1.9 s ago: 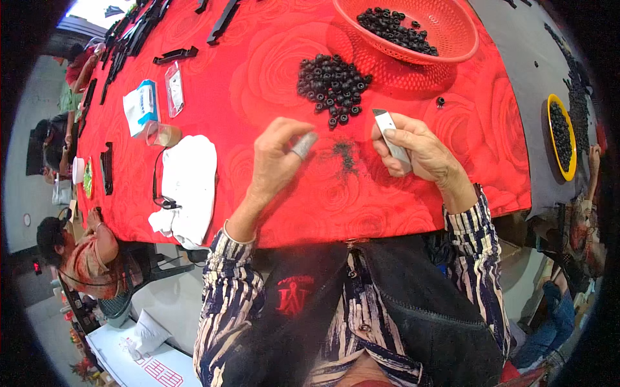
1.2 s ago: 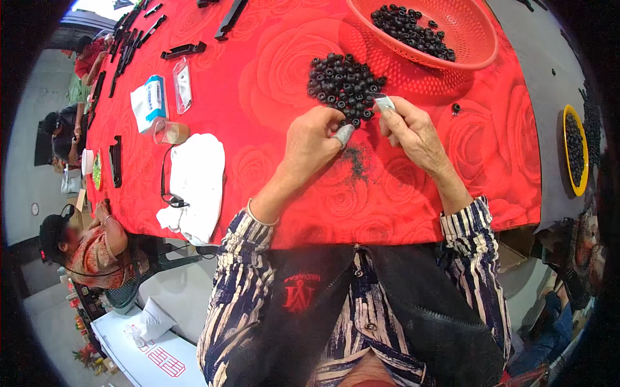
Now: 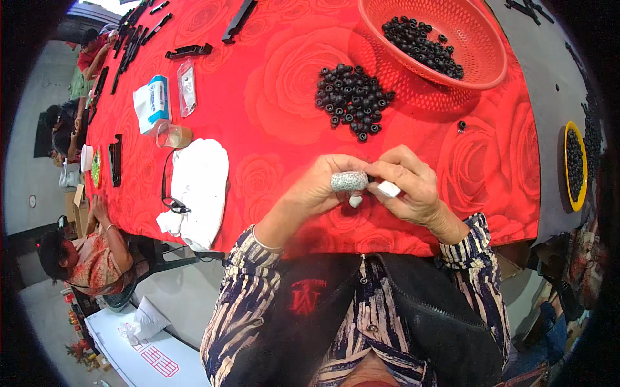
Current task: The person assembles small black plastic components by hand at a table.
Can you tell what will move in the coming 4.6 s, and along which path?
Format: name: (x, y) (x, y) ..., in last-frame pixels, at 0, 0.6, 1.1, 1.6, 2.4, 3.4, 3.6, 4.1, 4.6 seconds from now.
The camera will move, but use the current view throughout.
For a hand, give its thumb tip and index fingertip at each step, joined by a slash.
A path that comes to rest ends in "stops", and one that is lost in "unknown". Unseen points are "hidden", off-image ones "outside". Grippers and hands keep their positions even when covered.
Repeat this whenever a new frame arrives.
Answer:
small knife with white-wrapped handle: (389, 190) (397, 203) (387, 151) (386, 145) (389, 143) (396, 179) (398, 184) (396, 194) (397, 146)
small round black plastic component: (370, 178) (374, 177) (368, 158) (366, 151) (370, 154) (380, 165) (383, 169) (382, 159) (379, 155)
left hand: (358, 168)/(370, 167) (365, 177)/(378, 174) (359, 162)/(370, 150) (355, 154)/(367, 145) (359, 159)/(372, 144) (371, 162)/(384, 156) (372, 164)/(385, 160) (374, 158)/(383, 156) (367, 159)/(379, 144)
right hand: (374, 187)/(367, 165) (374, 188)/(379, 168) (393, 154)/(380, 145) (391, 147)/(380, 147) (389, 148)/(387, 147) (384, 175)/(384, 154) (384, 179)/(388, 160) (378, 179)/(389, 163) (396, 156)/(393, 141)

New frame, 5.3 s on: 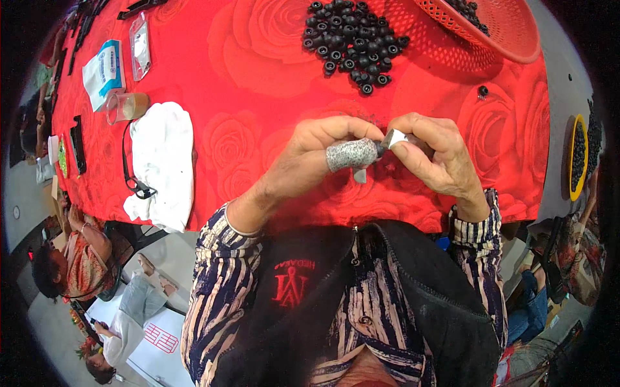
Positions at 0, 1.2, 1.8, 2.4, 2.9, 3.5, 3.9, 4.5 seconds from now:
small knife with white-wrapped handle: (397, 138) (395, 162) (395, 153) (401, 171) (399, 130) stops
left hand: (366, 147)/(381, 138) (360, 135)/(377, 137) (371, 139)/(387, 139) (376, 158)/(387, 154) (366, 154)/(375, 135) stops
right hand: (397, 149)/(393, 139) (395, 172)/(394, 167) (384, 156)/(386, 134) (386, 170)/(390, 155) (398, 139)/(391, 127) (397, 146)/(393, 133) (398, 141)/(394, 128) (397, 141)/(394, 128)

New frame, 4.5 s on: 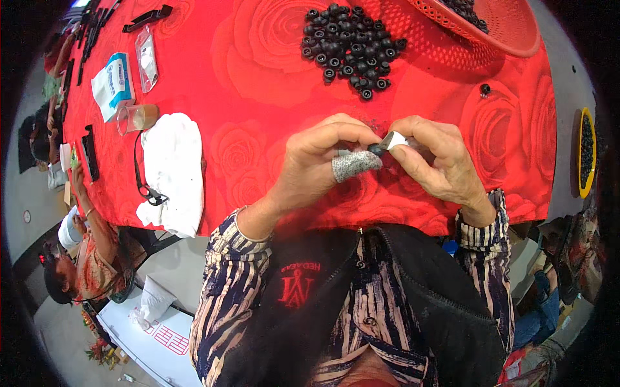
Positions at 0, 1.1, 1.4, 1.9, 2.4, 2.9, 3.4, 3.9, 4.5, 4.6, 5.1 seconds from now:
small knife with white-wrapped handle: (398, 140) (400, 151) (401, 158) (419, 156) (403, 192) (411, 185) (405, 176) (408, 168) (407, 177) (406, 178) (411, 181)
small round black plastic component: (375, 150) (382, 161) (383, 169) (373, 148) (384, 161) (385, 161) (386, 164) (388, 171) (384, 172) (385, 171) (383, 159)
left hand: (370, 164)/(375, 143) (369, 161)/(383, 155) (369, 165)/(384, 164) (359, 148)/(377, 146) (371, 154)/(392, 161) (374, 154)/(390, 157) (375, 160)/(385, 167) (379, 165)/(384, 177) (374, 165)/(382, 172) (375, 172)/(382, 178) (373, 159)/(389, 155)
right hand: (396, 151)/(393, 138) (399, 159)/(397, 151) (401, 166)/(398, 160) (396, 171)/(396, 135) (379, 175)/(386, 152) (379, 176)/(393, 153) (386, 173)/(389, 158) (389, 183)/(393, 164) (388, 185)/(386, 165) (387, 183)/(385, 163) (385, 172)/(394, 152)

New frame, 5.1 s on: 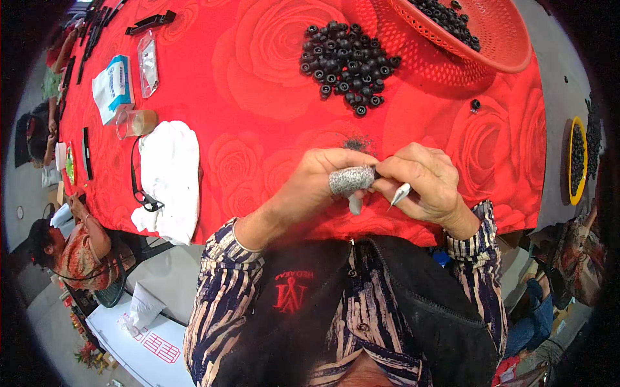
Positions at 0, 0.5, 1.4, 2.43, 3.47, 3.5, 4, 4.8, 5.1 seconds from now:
small knife with white-wrapped handle: (401, 193) (399, 197) (390, 158) (383, 182) (385, 183) (388, 177) (385, 159) (398, 159) (396, 170)
small round black plastic component: (375, 172) (373, 168) (370, 165) (370, 165) (334, 122) (323, 113) (294, 113) (251, 116) (251, 116)
left hand: (365, 172)/(380, 169) (365, 172)/(377, 165) (364, 172)/(376, 161) (358, 166)/(372, 163) (331, 132)/(333, 125) (320, 122)/(320, 113) (288, 99)/(276, 88) (361, 149)/(373, 144) (361, 163)/(376, 160)
right hand: (376, 185)/(385, 166) (378, 184)/(384, 169) (387, 169)/(384, 155) (389, 191)/(388, 181) (374, 174)/(383, 163) (375, 172)/(383, 161) (379, 160)/(384, 146) (378, 163)/(379, 142) (379, 172)/(378, 156)

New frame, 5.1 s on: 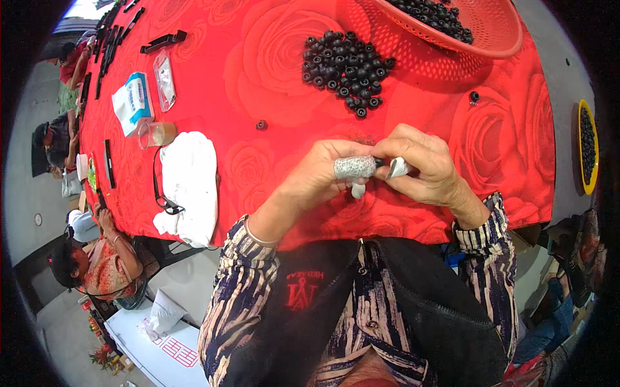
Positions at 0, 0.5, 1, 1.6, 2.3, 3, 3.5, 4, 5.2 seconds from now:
small knife with white-wrapped handle: (397, 167) (403, 185) (404, 192) (407, 189) (387, 147) (390, 156) (390, 173) (392, 175) (391, 146)
small round black plastic component: (379, 163) (382, 184) (381, 183) (380, 172) (370, 160) (373, 164) (375, 169) (379, 169) (339, 137)
left hand: (363, 162)/(378, 159) (374, 184)/(380, 190) (370, 182)/(380, 187) (368, 172)/(382, 170) (365, 171)/(372, 156) (366, 171)/(377, 160) (366, 171)/(379, 168) (365, 163)/(384, 164) (319, 134)/(331, 123)
right hand: (381, 170)/(378, 154) (384, 192)/(380, 176) (383, 189)/(378, 172) (381, 183)/(382, 164) (389, 157)/(381, 145) (391, 165)/(388, 155) (394, 184)/(393, 175) (381, 180)/(374, 153) (385, 157)/(383, 133)

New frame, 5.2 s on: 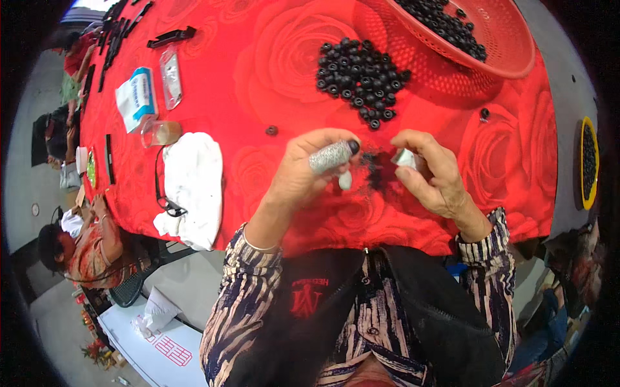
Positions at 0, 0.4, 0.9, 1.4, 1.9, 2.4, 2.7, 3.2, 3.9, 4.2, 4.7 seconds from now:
small knife with white-wrapped handle: (405, 159) (398, 160) (397, 171) (408, 172) (406, 194) (407, 206) (407, 207) (409, 164) (402, 167) (403, 166) (399, 177)
small round black plastic component: (354, 147) (380, 169) (380, 164) (388, 177) (392, 189) (390, 179) (390, 175) (384, 170) (385, 173) (386, 174) (381, 169)
left hand: (335, 142)/(346, 132) (365, 168)/(379, 162) (367, 169)/(379, 161) (381, 190)/(386, 170) (379, 190)/(387, 190) (380, 180)/(394, 179) (377, 176)/(392, 171) (373, 172)/(383, 165) (374, 172)/(387, 169) (375, 177)/(388, 171) (372, 168)/(384, 167)
right hand: (398, 169)/(398, 145) (396, 170)/(393, 159) (396, 179)/(395, 166) (389, 184)/(389, 169) (398, 200)/(389, 177) (393, 190)/(398, 175) (390, 188)/(399, 169) (407, 170)/(402, 156) (404, 173)/(399, 168) (405, 173)/(401, 167) (399, 184)/(398, 174)

